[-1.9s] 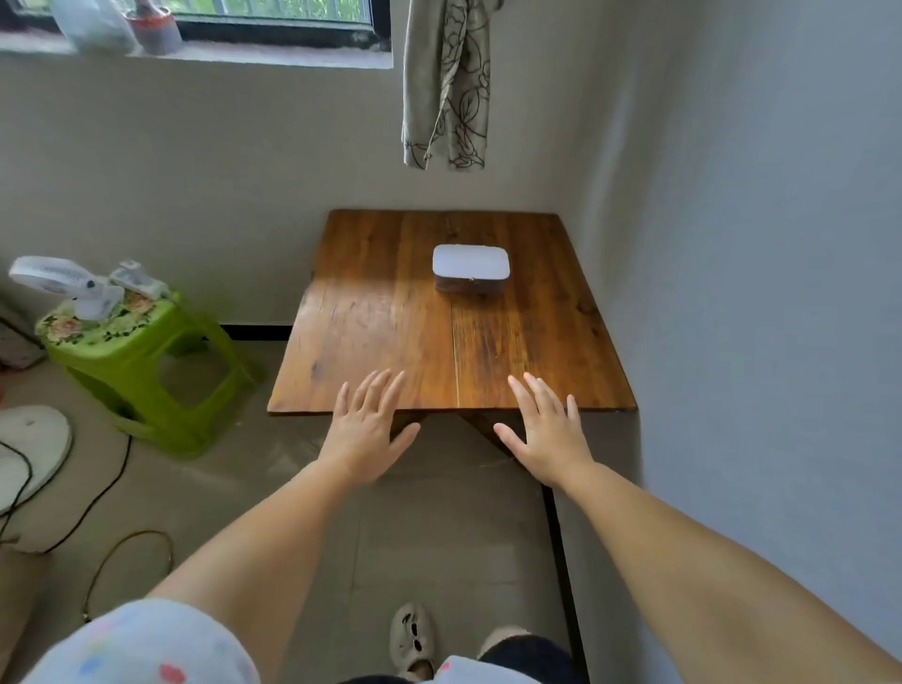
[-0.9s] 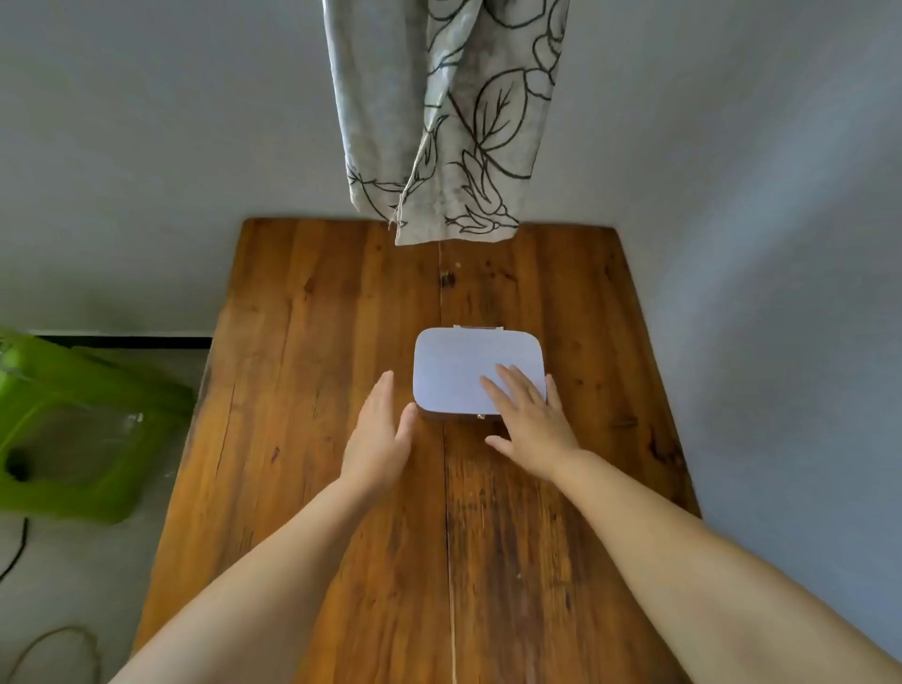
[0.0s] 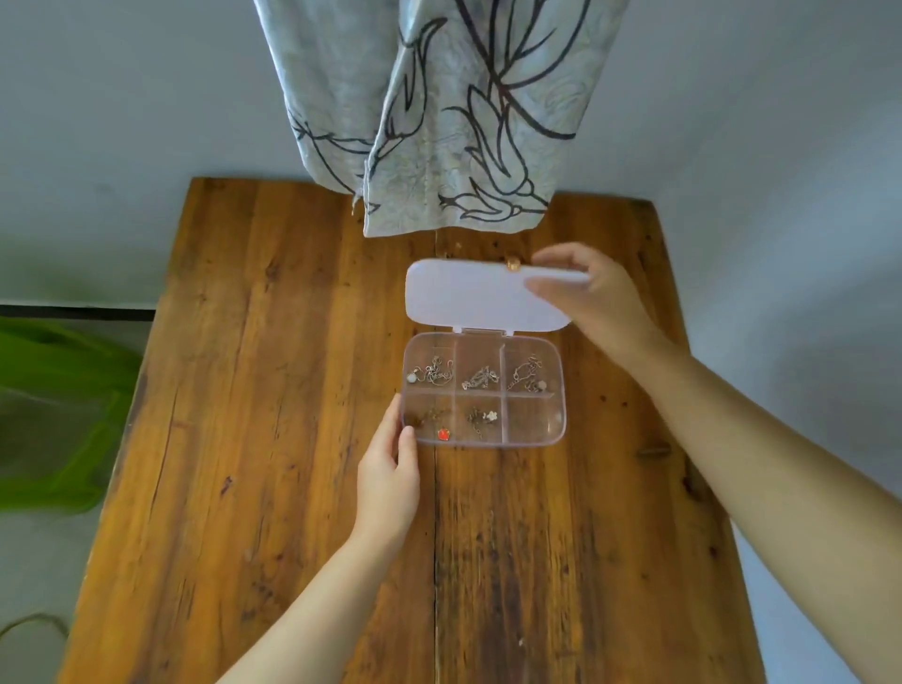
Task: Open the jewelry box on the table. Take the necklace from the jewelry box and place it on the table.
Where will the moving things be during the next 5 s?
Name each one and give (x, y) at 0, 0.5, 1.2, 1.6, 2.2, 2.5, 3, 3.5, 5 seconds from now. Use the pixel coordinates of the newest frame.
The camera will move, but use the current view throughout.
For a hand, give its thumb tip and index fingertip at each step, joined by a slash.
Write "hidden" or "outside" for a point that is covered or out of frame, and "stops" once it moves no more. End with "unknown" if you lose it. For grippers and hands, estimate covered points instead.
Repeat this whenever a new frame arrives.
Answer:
silver necklace with round pendant: (431, 372) (431, 372) (426, 365) (424, 360) (422, 427) (313, 518) (235, 553) (242, 536) (242, 512)
left hand: (405, 426)/(400, 390) (406, 427)/(402, 391) (407, 424)/(399, 390) (406, 426)/(400, 390) (419, 459)/(444, 468) (268, 548)/(268, 593) (190, 514)/(119, 554) (212, 463)/(204, 480) (426, 442)/(414, 424)
right hand: (525, 280)/(529, 252) (531, 283)/(551, 242) (408, 363)/(422, 362) (416, 353)/(423, 359) (394, 381)/(370, 384) (388, 468)/(357, 450) (315, 582)/(288, 586) (277, 612)/(270, 589) (490, 365)/(466, 362)

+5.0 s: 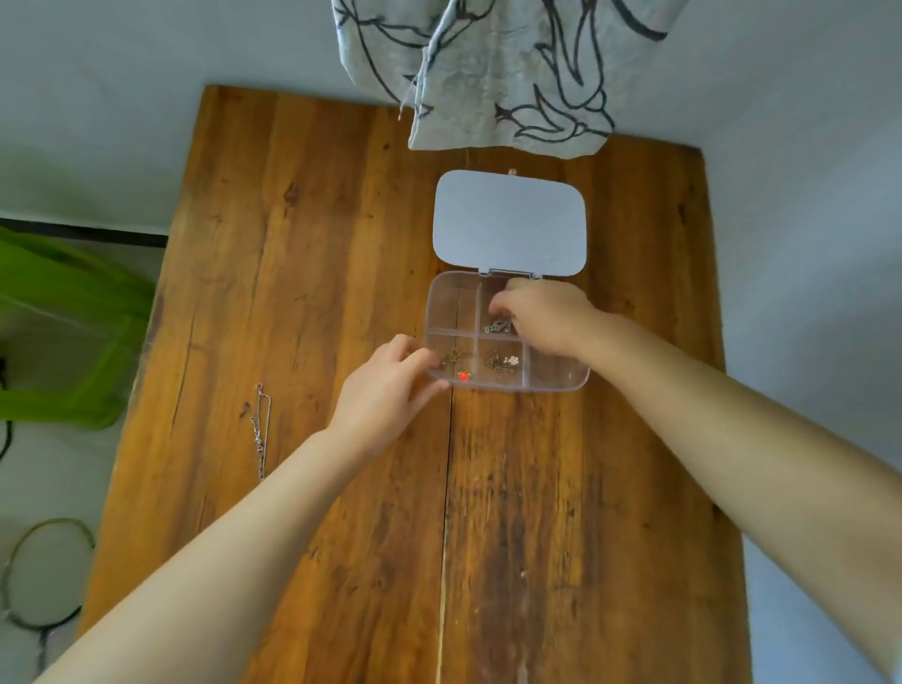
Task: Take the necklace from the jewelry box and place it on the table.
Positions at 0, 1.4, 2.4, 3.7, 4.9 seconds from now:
thin silver necklace with ornate pendant: (498, 324) (509, 309) (307, 453) (327, 493) (336, 514)
left hand: (446, 383)/(435, 364) (443, 361)/(441, 334) (328, 371)/(369, 375) (354, 389)/(363, 378) (464, 383)/(451, 378)
right hand: (515, 311)/(489, 307) (546, 268)/(518, 285) (341, 459)/(316, 473) (331, 552)/(329, 585) (571, 335)/(557, 335)

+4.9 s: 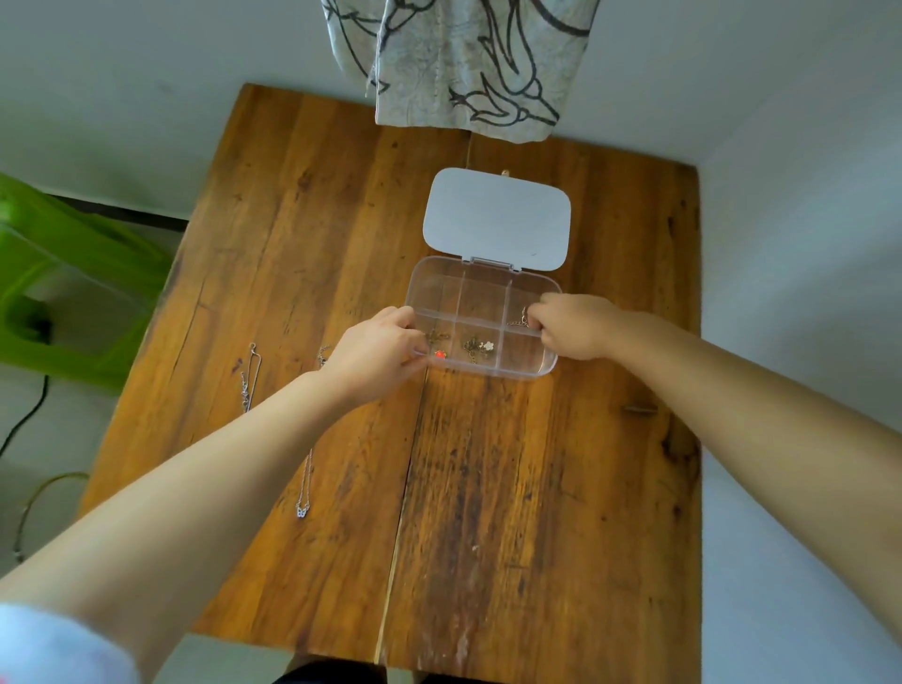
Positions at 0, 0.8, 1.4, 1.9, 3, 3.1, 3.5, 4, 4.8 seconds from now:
silver necklace with white heart pendant: (526, 317) (510, 292) (410, 328) (376, 427) (372, 451) stops
gold necklace with red flower pendant: (438, 344) (438, 344) (438, 344) (438, 344) (437, 350) (437, 349) (432, 343) (445, 348) (467, 366)
left hand: (433, 357)/(423, 353) (452, 326)/(451, 297) (384, 299)/(369, 337) (372, 340)/(338, 349) (407, 349)/(401, 334) (408, 349)/(404, 334) (417, 350)/(413, 335) (417, 348)/(412, 334) (439, 333)/(414, 377)
right hand: (545, 327)/(534, 328) (524, 243)/(505, 253) (450, 357)/(427, 355) (378, 523)/(377, 516) (446, 346)/(428, 339) (445, 350)/(433, 349) (452, 352)/(443, 357) (451, 345)/(441, 348) (503, 393)/(487, 373)

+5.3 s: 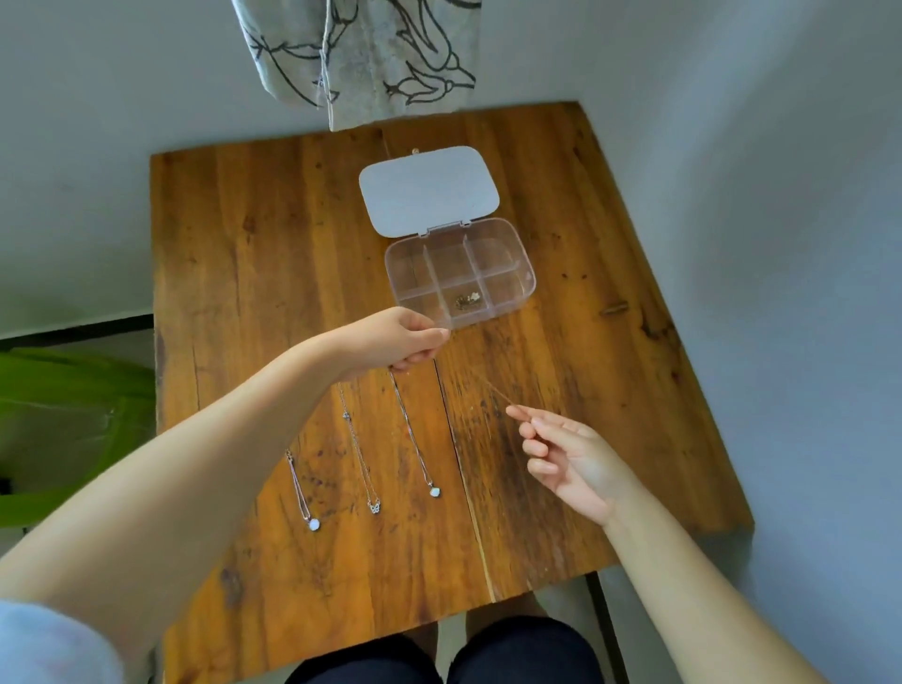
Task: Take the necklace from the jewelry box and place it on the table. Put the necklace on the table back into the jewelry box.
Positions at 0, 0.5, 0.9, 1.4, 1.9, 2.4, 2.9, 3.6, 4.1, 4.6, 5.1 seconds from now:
gold necklace with red flower pendant: (486, 382) (488, 421) (495, 436) (503, 427) (502, 437) stops
gold necklace with white flower pendant: (469, 299) (469, 299) (469, 299) (469, 299) (469, 299) (466, 298) (494, 247) (584, 369) (586, 398) (586, 405) (590, 432)
left hand: (455, 330)/(423, 356) (432, 368)/(409, 384) (482, 354)/(467, 360) (483, 363)/(487, 338) (422, 324)/(415, 326) (422, 319)/(413, 322) (476, 265)/(468, 228) (556, 316)/(535, 339) (573, 327)/(555, 338) (570, 333)/(562, 314) (358, 478)/(354, 487)
right hand: (525, 421)/(503, 412) (528, 457)/(514, 445) (504, 490)/(500, 494) (509, 482)/(510, 509) (480, 274)/(474, 277) (475, 285)/(474, 283) (490, 245)/(492, 240) (618, 404)/(618, 402) (605, 459)/(601, 470) (606, 455)/(609, 477) (471, 406)/(467, 417)

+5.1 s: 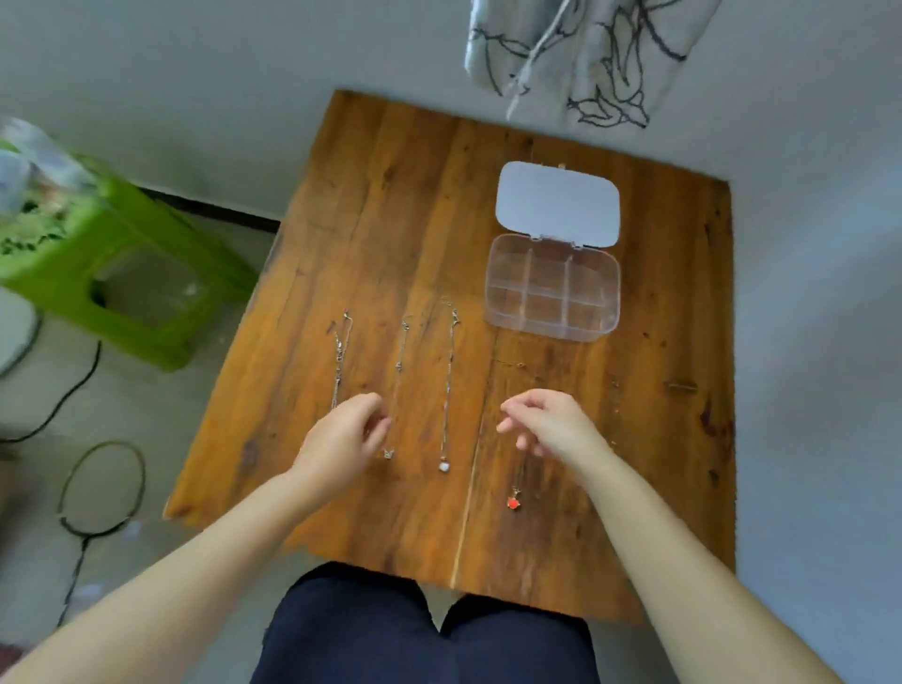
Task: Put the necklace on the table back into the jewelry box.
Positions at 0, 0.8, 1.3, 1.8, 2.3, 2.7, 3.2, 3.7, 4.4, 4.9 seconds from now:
silver necklace with round pendant: (340, 367) (326, 402) (472, 309) (517, 253) (513, 261) stops
thin silver necklace with ornate pendant: (397, 381) (397, 381) (397, 381) (397, 381) (397, 381) (398, 377) (398, 372) (552, 279) stops
gold necklace with red flower pendant: (519, 477) (519, 477) (519, 477) (519, 477) (519, 477) (519, 477) (519, 477) (519, 477) (519, 477) (524, 438)
left hand: (387, 420)/(381, 425) (322, 427)/(312, 433) (425, 305)/(425, 298) (502, 249)/(502, 251) (398, 341)/(401, 340) (394, 457)/(383, 447) (387, 402)/(386, 405) (515, 284)/(524, 285) (539, 255)/(547, 258) (518, 364)/(530, 345)
right hand: (511, 405)/(502, 413) (331, 384)/(336, 381) (515, 304)/(505, 320) (532, 237)/(524, 243) (489, 271)/(472, 279) (399, 354)/(389, 351) (411, 343)/(415, 347) (598, 250)/(581, 247) (591, 254)/(576, 245) (563, 417)/(551, 407)

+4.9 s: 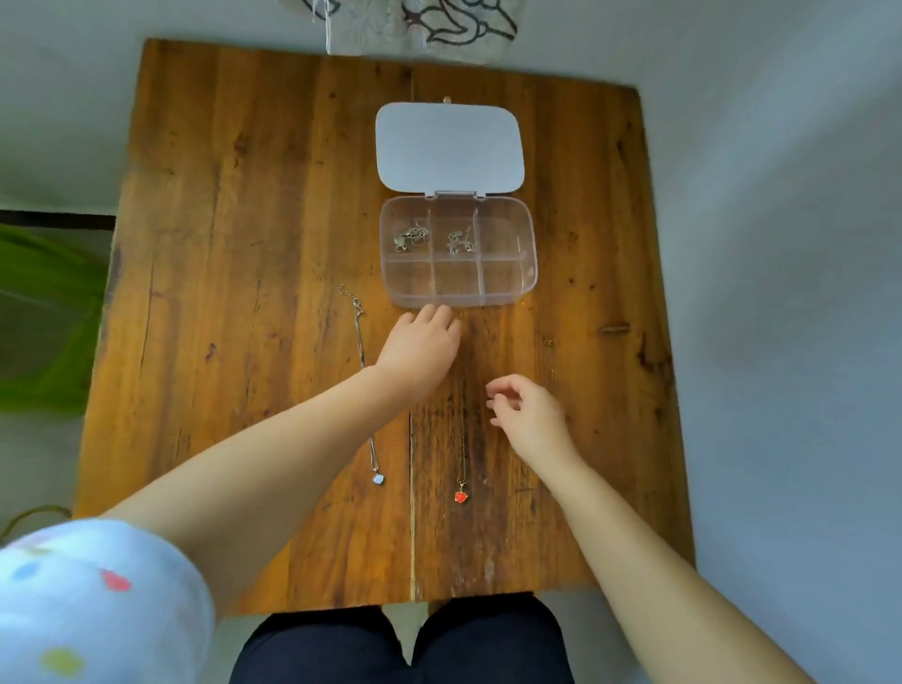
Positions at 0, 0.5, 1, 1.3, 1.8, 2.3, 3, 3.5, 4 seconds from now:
silver necklace with white heart pendant: (362, 355) (362, 355) (362, 355) (362, 355) (362, 355) (362, 355) (362, 355) (362, 355) (365, 381)
gold necklace with red flower pendant: (464, 423) (457, 389) (444, 256) (419, 269) (416, 282) stops
gold necklace with white flower pendant: (544, 360) (544, 360) (544, 360) (544, 360) (544, 360) (597, 401) (554, 303) (472, 278) (465, 285)
left hand: (441, 346)/(450, 321) (434, 310)/(435, 306) (388, 232)/(392, 233) (384, 257)/(389, 253) (499, 303)/(503, 305) (550, 340)/(553, 326) (447, 269)/(451, 271) (448, 257)/(456, 260) (338, 290)/(345, 274)
right hand: (499, 394)/(485, 386) (456, 372)/(445, 373) (506, 230)/(491, 233) (429, 250)/(418, 258) (588, 339)/(579, 336) (558, 407)/(569, 390) (580, 318)/(568, 315) (487, 259)/(478, 260) (421, 435)/(413, 433)

